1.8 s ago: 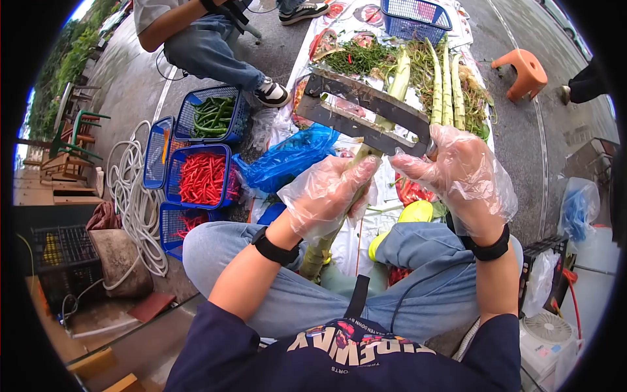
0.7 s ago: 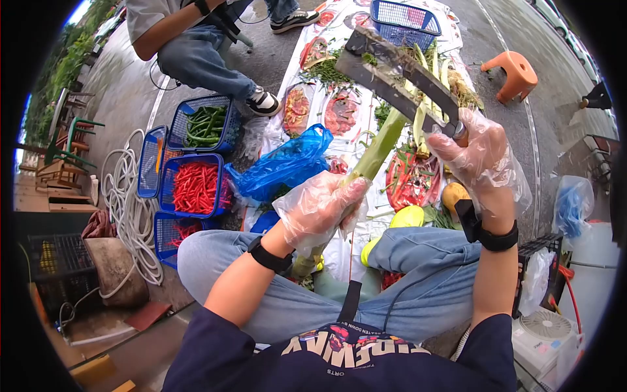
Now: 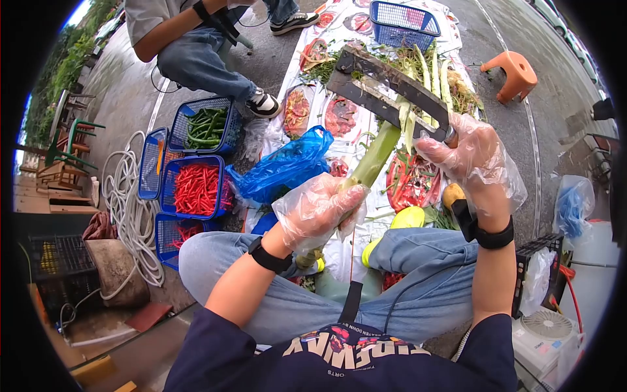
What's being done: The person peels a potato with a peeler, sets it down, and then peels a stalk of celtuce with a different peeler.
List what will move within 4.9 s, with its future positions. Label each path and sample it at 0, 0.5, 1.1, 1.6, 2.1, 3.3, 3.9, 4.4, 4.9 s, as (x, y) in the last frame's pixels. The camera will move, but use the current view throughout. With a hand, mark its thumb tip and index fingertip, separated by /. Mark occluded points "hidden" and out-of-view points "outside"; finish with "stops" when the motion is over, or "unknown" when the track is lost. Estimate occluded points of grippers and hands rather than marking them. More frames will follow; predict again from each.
long green celtuce stalk: (368, 169) (370, 171) (358, 169) (363, 172) (386, 191) (358, 165) (302, 135) (297, 133) (334, 153)
dark slotted peeler knife with wooden handle: (400, 98) (472, 59) (382, 118) (394, 111) (459, 72) (418, 101) (376, 143) (376, 152) (418, 85)
left hand: (365, 188)/(350, 223) (370, 191)/(361, 211) (371, 184)/(363, 176) (375, 187)/(364, 182) (387, 210)/(377, 202) (368, 180)/(364, 176) (327, 141)/(320, 137) (318, 140)/(314, 137) (345, 168)/(339, 169)
right hand: (416, 143)/(450, 142) (476, 100)/(482, 127) (401, 164)/(441, 157) (411, 154)/(449, 141) (472, 111)/(483, 113) (450, 135)/(457, 124) (430, 150)/(426, 138) (427, 156)/(427, 149) (442, 126)/(455, 115)

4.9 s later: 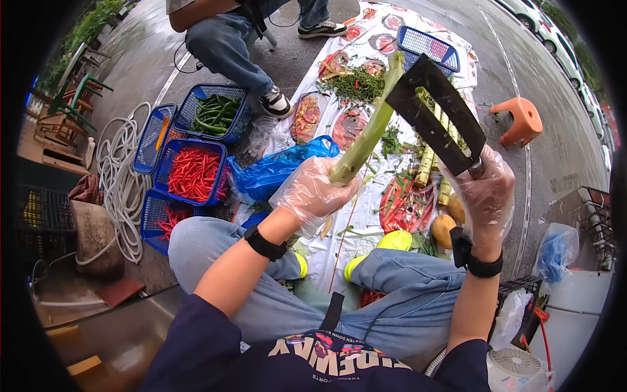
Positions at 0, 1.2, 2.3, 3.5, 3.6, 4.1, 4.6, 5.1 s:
long green celtuce stalk: (349, 166) (366, 195) (358, 181) (352, 183) (353, 182) (355, 183) (350, 176) (348, 177)
dark slotted peeler knife with wooden handle: (441, 120) (442, 134) (451, 126) (445, 134) (444, 134) (457, 127) (461, 135) (449, 133)
left hand: (357, 182)/(350, 182) (357, 215)/(354, 208) (357, 202)/(353, 201) (343, 183)/(338, 182) (343, 186)/(339, 185) (345, 189)/(339, 187) (350, 187)/(347, 184) (342, 187)/(339, 180)
right hand: (454, 161)/(468, 153) (466, 167)/(478, 159) (479, 161)/(487, 155) (475, 172)/(482, 161) (474, 171)/(479, 164) (479, 164)/(487, 162) (478, 158)/(481, 162) (461, 164)/(469, 168)

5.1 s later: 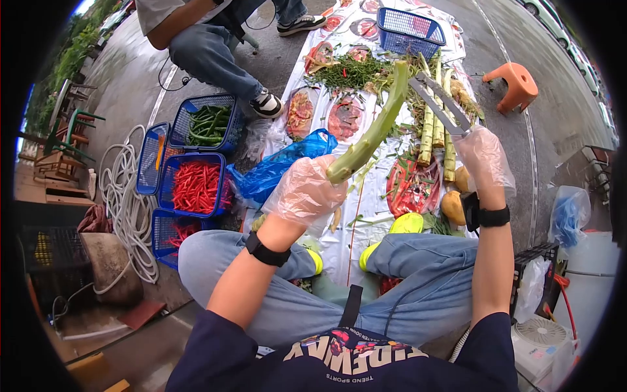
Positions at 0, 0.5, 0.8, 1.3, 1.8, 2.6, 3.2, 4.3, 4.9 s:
long green celtuce stalk: (345, 167) (359, 172) (348, 160) (342, 141) (348, 159) (367, 173) (375, 171) (349, 151) (346, 150)
dark slotted peeler knife with wooden handle: (443, 107) (462, 79) (458, 82) (446, 83) (386, 109) (417, 89) (490, 67) (465, 66) (440, 76)
left hand: (341, 177)/(337, 171) (383, 207)/(355, 160) (378, 179)/(355, 153) (343, 151)/(347, 146) (332, 138)/(363, 159) (350, 149)/(378, 183) (365, 167)/(377, 190) (362, 159)/(355, 163) (365, 161)/(354, 149)
right hand: (461, 137)/(469, 140) (444, 118)/(444, 129) (446, 122)/(449, 129) (435, 134)/(448, 126) (403, 161)/(439, 146) (422, 140)/(452, 125) (486, 105)/(490, 120) (475, 99)/(457, 125) (445, 135)/(470, 136)

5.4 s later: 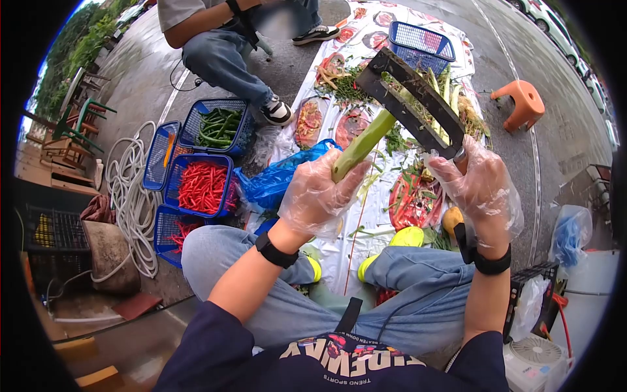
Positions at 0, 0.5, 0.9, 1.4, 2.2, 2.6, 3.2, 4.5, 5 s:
long green celtuce stalk: (349, 162) (348, 163) (349, 157) (333, 162) (354, 161) (373, 175) (385, 209) (367, 168) (378, 178)
dark slotted peeler knife with wooden handle: (418, 108) (456, 92) (465, 93) (442, 116) (454, 133) (433, 129) (464, 130) (395, 142) (436, 119)
left hand: (365, 170)/(357, 163) (370, 172)/(350, 171) (365, 165)/(353, 162) (351, 169)/(349, 163) (363, 171)/(350, 156) (382, 192)/(374, 166) (378, 248)/(382, 226) (370, 186)/(354, 186) (381, 197)/(361, 192)
right hand: (426, 160)/(463, 156) (452, 143)/(476, 151) (472, 112)/(460, 139) (408, 152)/(405, 160) (397, 160)/(401, 146) (368, 169)/(378, 161) (383, 224)/(383, 200) (407, 189)/(437, 185) (444, 165)/(468, 160)

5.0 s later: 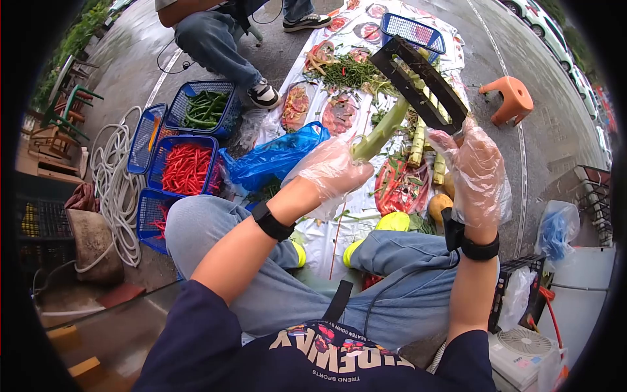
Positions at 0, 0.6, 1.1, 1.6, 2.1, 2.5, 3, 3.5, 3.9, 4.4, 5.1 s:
long green celtuce stalk: (367, 148) (368, 152) (366, 169) (376, 184) (379, 183) (389, 196) (363, 135) (356, 151) (353, 126) (346, 146) (330, 134)
dark slotted peeler knife with wooden handle: (426, 90) (490, 75) (491, 78) (438, 113) (501, 89) (494, 87) (492, 70) (542, 78) (499, 60) (509, 99) (378, 109)
left hand: (371, 166)/(349, 163) (368, 172)/(347, 171) (364, 214)/(357, 202) (362, 226)/(358, 214) (369, 225)/(363, 212) (386, 221)/(373, 211) (354, 152)/(371, 178) (330, 138)/(355, 166) (342, 119)/(341, 147) (354, 156)/(361, 149) (335, 127)/(338, 130)
right hand: (435, 134)/(459, 132) (481, 121)/(498, 124) (477, 133)/(482, 131) (445, 163)/(484, 160) (493, 128)/(500, 154) (493, 118)/(499, 144) (515, 106)/(474, 130) (532, 103)/(500, 118) (493, 88)/(472, 108) (506, 113)/(487, 116) (391, 129)/(420, 149)

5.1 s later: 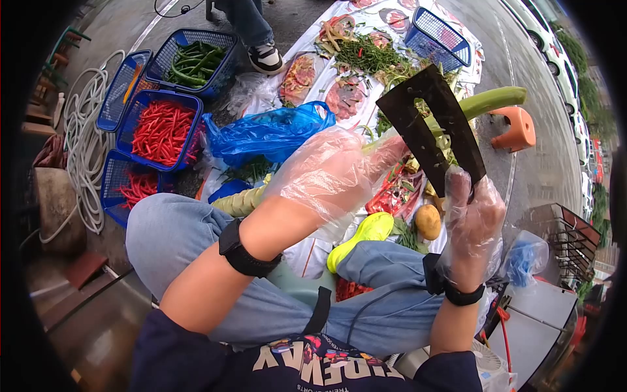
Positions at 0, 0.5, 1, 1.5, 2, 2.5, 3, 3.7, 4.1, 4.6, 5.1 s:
long green celtuce stalk: (377, 152) (389, 164) (393, 166) (396, 172) (399, 176) (403, 189) (413, 200) (429, 195) (422, 192) (412, 190) (403, 186)
dark slotted peeler knife with wooden handle: (438, 137) (432, 141) (478, 131) (574, 158) (470, 150) (472, 147) (563, 148) (497, 148) (514, 140) (471, 148) (459, 167)
left hand: (392, 151)/(383, 146) (401, 185)/(396, 156) (397, 184)/(384, 163) (397, 188)/(381, 172) (408, 188)/(394, 182) (405, 202)/(391, 201) (409, 217)/(393, 215) (414, 204)/(381, 234) (415, 197)/(393, 223) (407, 201)/(382, 219) (377, 221)/(388, 209)
right hand: (451, 170)/(468, 198) (446, 178)/(467, 197) (491, 163)/(496, 184) (554, 177)/(536, 191) (487, 179)/(500, 194) (489, 174)/(502, 185) (549, 166)/(529, 186) (519, 170)/(527, 188) (518, 172)/(514, 196) (484, 190)/(499, 176) (470, 203)/(498, 197)

